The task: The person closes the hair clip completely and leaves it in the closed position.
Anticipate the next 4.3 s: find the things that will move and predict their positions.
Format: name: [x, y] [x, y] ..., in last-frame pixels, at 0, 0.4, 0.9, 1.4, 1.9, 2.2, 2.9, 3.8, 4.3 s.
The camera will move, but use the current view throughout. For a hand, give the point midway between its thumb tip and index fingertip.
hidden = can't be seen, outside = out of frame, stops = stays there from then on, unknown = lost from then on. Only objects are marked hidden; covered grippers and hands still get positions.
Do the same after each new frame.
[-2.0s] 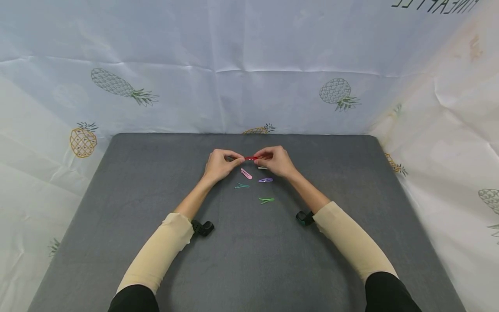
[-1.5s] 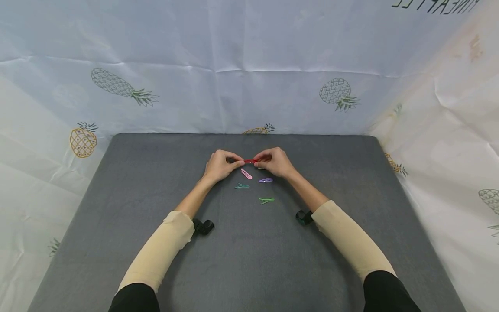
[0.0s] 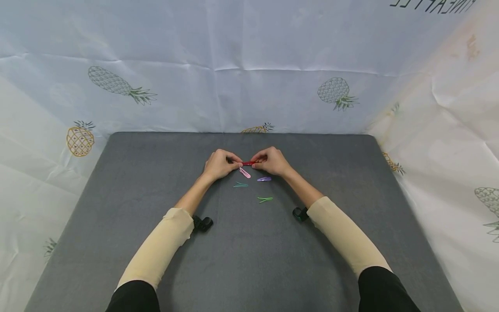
right hand: [251, 164] [251, 164] [251, 163] [248, 162] [246, 170] [247, 174] [246, 176] [246, 175] [248, 171]

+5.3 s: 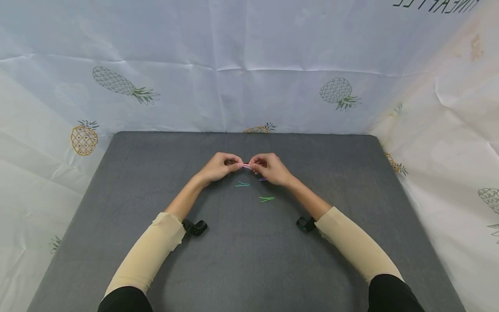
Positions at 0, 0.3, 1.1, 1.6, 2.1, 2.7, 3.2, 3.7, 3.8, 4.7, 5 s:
pink hair clip: [246, 166] [246, 166] [249, 163] [249, 164] [250, 170] [249, 173] stops
left hand: [241, 166] [241, 166] [242, 166] [241, 167] [242, 172] [243, 175] stops
right hand: [250, 167] [250, 166] [251, 165] [253, 166] [253, 172] [253, 176] stops

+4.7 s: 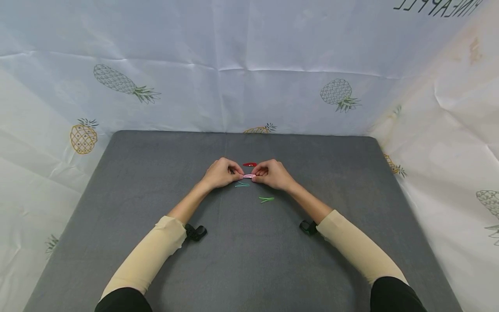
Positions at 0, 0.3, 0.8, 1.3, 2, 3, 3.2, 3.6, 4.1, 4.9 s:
left hand: [242, 177] [242, 177] [242, 177] [242, 179] [239, 182] stops
right hand: [252, 178] [252, 178] [251, 178] [251, 177] [246, 184] [246, 188] [246, 188] [246, 187] [246, 185] [250, 182]

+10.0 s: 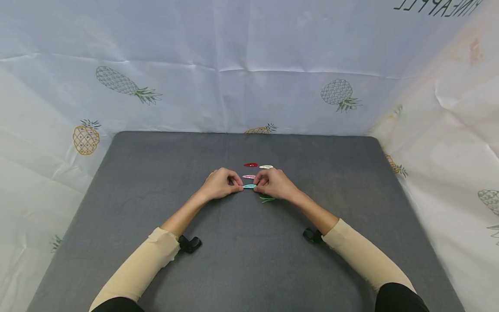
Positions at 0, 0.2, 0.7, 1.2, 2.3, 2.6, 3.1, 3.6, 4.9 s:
left hand: [241, 188] [241, 189] [242, 188] [243, 189] [257, 200] [259, 201] [261, 203] stops
right hand: [254, 189] [254, 189] [254, 189] [254, 190] [264, 193] [269, 196] [272, 199] stops

